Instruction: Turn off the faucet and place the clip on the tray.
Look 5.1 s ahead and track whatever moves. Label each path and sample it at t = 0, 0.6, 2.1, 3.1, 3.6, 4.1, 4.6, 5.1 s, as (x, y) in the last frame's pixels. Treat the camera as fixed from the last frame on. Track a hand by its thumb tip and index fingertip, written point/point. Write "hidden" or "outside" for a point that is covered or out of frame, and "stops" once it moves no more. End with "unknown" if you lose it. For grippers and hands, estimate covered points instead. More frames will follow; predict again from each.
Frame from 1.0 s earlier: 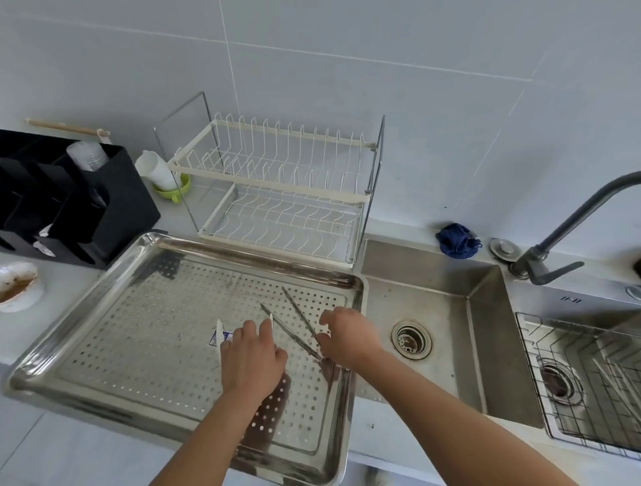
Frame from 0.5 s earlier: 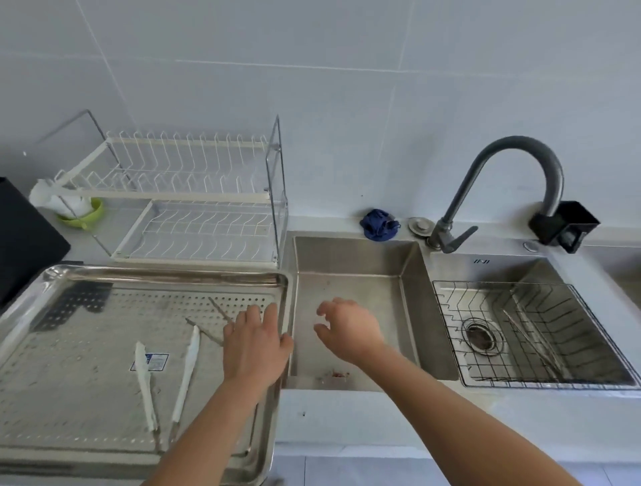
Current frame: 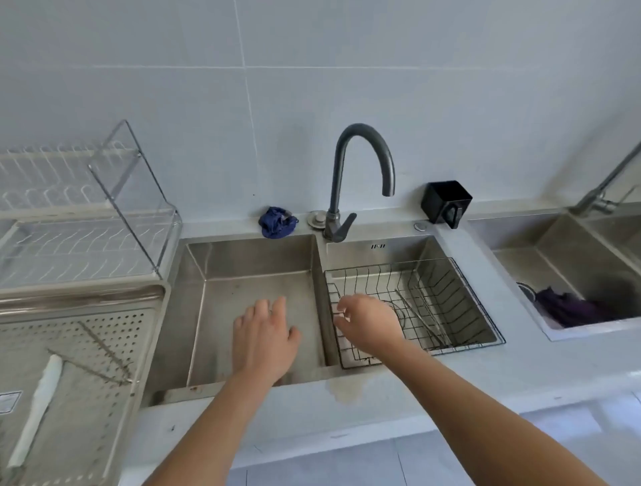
white-tipped tongs: (34, 413) (34, 413) (34, 413) (34, 413) (34, 413) (34, 413) outside outside
thin metal tongs: (100, 361) (100, 361) (100, 361) (100, 361) (100, 361) (100, 361) (100, 361) (103, 329)
thin metal tongs: (423, 312) (420, 302) (356, 289) (99, 370) (30, 390) outside outside outside
left hand: (291, 329)/(280, 303) (358, 309)/(344, 284) (335, 317)/(312, 298) outside outside outside outside outside
right hand: (337, 314)/(338, 310) (418, 316)/(416, 316) (379, 295)/(374, 264) (92, 418)/(89, 373) outside/(6, 381) outside outside (89, 369)/(112, 333)

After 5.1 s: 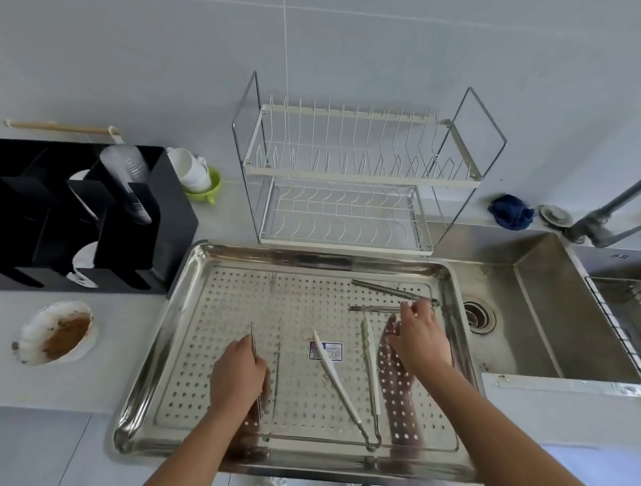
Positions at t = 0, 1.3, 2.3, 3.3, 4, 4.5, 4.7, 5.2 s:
white-tipped tongs: (356, 383) (356, 383) (356, 383) (355, 372) (355, 368) (348, 369) stops
thin metal tongs: (393, 300) (294, 366) (299, 367) (295, 370) stops
thin metal tongs: (263, 379) (247, 369) (254, 364) stops
left hand: (258, 354)/(253, 344) (238, 340)/(238, 332) (250, 343)/(247, 321) (247, 341)/(239, 321) (230, 350)/(230, 331) stops
right hand: (390, 336)/(403, 306) (282, 364)/(309, 374) (287, 365)/(319, 347) (327, 348)/(341, 341) (337, 384)/(388, 350) (330, 383)/(383, 350) stops

